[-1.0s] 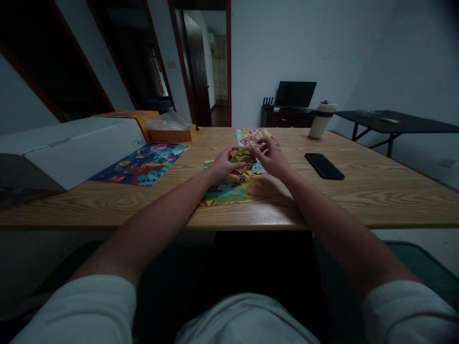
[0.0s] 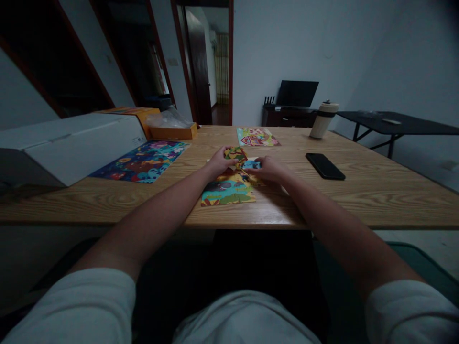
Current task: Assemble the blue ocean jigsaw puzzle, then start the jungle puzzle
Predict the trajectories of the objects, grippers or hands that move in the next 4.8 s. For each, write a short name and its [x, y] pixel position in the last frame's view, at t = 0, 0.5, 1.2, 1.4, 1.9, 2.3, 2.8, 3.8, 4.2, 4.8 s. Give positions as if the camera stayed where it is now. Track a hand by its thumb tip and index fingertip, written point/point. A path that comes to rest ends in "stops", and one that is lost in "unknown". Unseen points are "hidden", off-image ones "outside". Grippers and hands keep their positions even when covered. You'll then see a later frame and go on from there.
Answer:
stack of jungle puzzle pieces: [235, 154] [231, 149] [234, 156] [233, 156] [236, 156] [239, 154] [238, 154] [287, 155] [288, 157] [291, 161]
left hand: [239, 161]/[234, 150] [236, 156]/[230, 144] [238, 163]/[235, 151] [238, 163]/[234, 151] [242, 162]/[237, 151] [246, 156]/[242, 151] [249, 161]/[244, 151] [235, 166]/[233, 157] [231, 179]/[233, 167] [232, 184]/[242, 170]
right hand: [246, 171]/[255, 166] [252, 172]/[253, 162] [255, 170]/[259, 164] [262, 170]/[263, 163] [258, 156]/[263, 148] [242, 163]/[245, 154] [237, 171]/[238, 143] [279, 161]/[286, 155] [273, 162]/[280, 148] [252, 166]/[253, 172]

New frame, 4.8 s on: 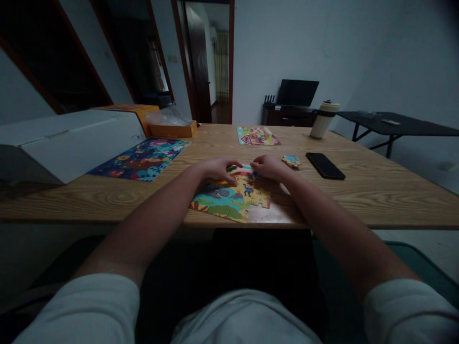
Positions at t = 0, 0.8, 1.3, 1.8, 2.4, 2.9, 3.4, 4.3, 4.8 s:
colorful jungle jigsaw puzzle: [232, 194] [233, 191] [234, 185] [232, 165] [233, 162] [232, 166] [233, 167] [238, 177] [236, 180]
left hand: [232, 183]/[242, 168] [232, 160]/[230, 154] [228, 150]/[227, 140] [225, 128]/[219, 117] [229, 127]/[223, 117] [230, 129]/[226, 120] [230, 134]/[226, 122] [242, 167]/[242, 167] [243, 158]/[239, 154]
right hand: [252, 165]/[254, 171] [252, 163]/[256, 169] [251, 158]/[257, 162] [255, 140]/[261, 144] [260, 138]/[264, 142] [256, 146]/[259, 148] [260, 155]/[263, 160] [249, 152]/[249, 155] [248, 154]/[246, 158]

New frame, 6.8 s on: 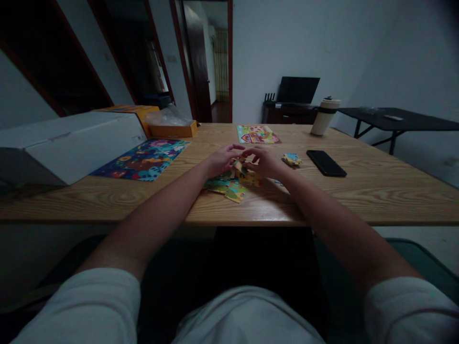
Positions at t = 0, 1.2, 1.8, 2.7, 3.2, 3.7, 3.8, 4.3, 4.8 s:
light blue and green puzzle piece: [281, 179] [281, 179] [281, 179] [281, 179] [281, 179] [281, 179] [281, 179] [279, 175] [266, 171]
left hand: [243, 155]/[245, 149] [228, 159]/[231, 157] [230, 170]/[235, 154] [228, 161]/[231, 148] [242, 161]/[245, 146] [245, 174]/[246, 154] [242, 177]/[243, 164] [245, 178]/[246, 170] [246, 175]/[250, 166]
right hand: [243, 167]/[240, 156] [247, 182]/[241, 173] [258, 160]/[258, 154] [269, 163]/[270, 152] [245, 163]/[244, 155] [266, 151]/[267, 151] [272, 155]/[275, 149] [277, 184]/[276, 174] [265, 180]/[260, 167]

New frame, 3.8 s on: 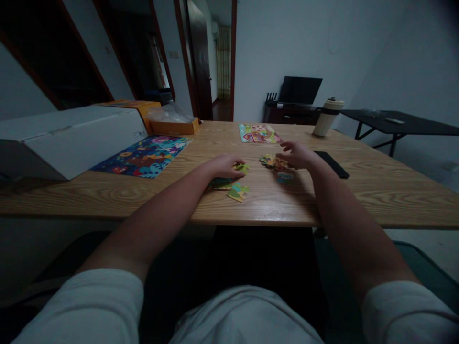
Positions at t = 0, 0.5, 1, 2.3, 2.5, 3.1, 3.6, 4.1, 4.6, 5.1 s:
colorful jungle jigsaw puzzle: [229, 183] [229, 183] [229, 183] [229, 183] [229, 183] [222, 180] [231, 174] [248, 170] [260, 169] [264, 171]
light blue and green puzzle piece: [285, 177] [282, 175] [269, 171] [281, 157] [278, 166] [278, 166] [278, 166] [278, 166] hidden hidden
left hand: [243, 176]/[244, 163] [246, 177]/[247, 169] [247, 174]/[252, 165] [225, 165]/[221, 158] [215, 168]/[211, 163] [223, 177]/[220, 169] [226, 185]/[230, 168] [249, 168]/[243, 160] [258, 180]/[254, 159] [259, 182]/[256, 160]
right hand: [274, 154]/[277, 149] [278, 184]/[278, 173] [267, 180]/[261, 167] [275, 150]/[280, 156] [273, 154]/[278, 146] [229, 186]/[235, 176] [246, 164]/[247, 165] [284, 134]/[280, 136] [263, 154]/[265, 159] [285, 152]/[285, 151]

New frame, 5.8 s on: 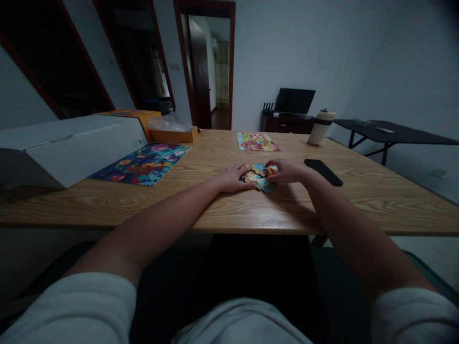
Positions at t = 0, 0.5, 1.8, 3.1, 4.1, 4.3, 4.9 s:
colorful jungle jigsaw puzzle: [260, 177] [259, 167] [255, 161] [261, 161] stops
blue and yellow puzzle piece: hidden hidden hidden [235, 153] [226, 178] [226, 180] [235, 188]
left hand: [256, 186]/[252, 167] [260, 178]/[256, 162] [219, 165]/[221, 157] [234, 156]/[233, 147] [224, 185]/[227, 176] [224, 187]/[229, 176] [233, 197]/[233, 184]
right hand: [265, 180]/[263, 167] [258, 177]/[256, 162] [265, 169]/[257, 162] [253, 170]/[249, 162] [246, 181]/[246, 177] [247, 181]/[245, 175] [244, 181]/[242, 174]

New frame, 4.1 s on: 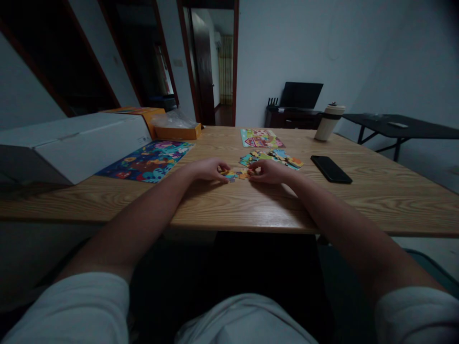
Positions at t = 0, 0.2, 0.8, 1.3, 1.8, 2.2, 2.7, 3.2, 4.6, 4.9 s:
orange puzzle piece: [245, 175] [244, 175] [245, 173] [241, 175] [241, 175] [241, 175] [241, 175] [241, 175] [235, 174] [235, 174]
blue and yellow puzzle piece: [229, 176] [230, 178] [239, 186] [225, 181] hidden hidden hidden [211, 185] stops
yellow patterned puzzle piece: hidden hidden hidden hidden hidden hidden [262, 150] [259, 146] [228, 175] [228, 174]
left hand: [228, 183]/[231, 173] [228, 185]/[233, 174] [237, 195]/[237, 181] [226, 189]/[227, 177] [236, 180]/[237, 174] [236, 181]/[237, 175] [234, 181]/[235, 171] [224, 175]/[225, 168] [225, 180]/[228, 172] [228, 179]/[228, 173]
right hand: [250, 179]/[250, 175] [251, 179]/[249, 173] [248, 178]/[246, 172] [255, 170]/[251, 165] [267, 167]/[268, 161] [263, 166]/[264, 159] [258, 154]/[265, 151] [255, 149]/[259, 139] [244, 178]/[241, 177] [244, 179]/[241, 177]

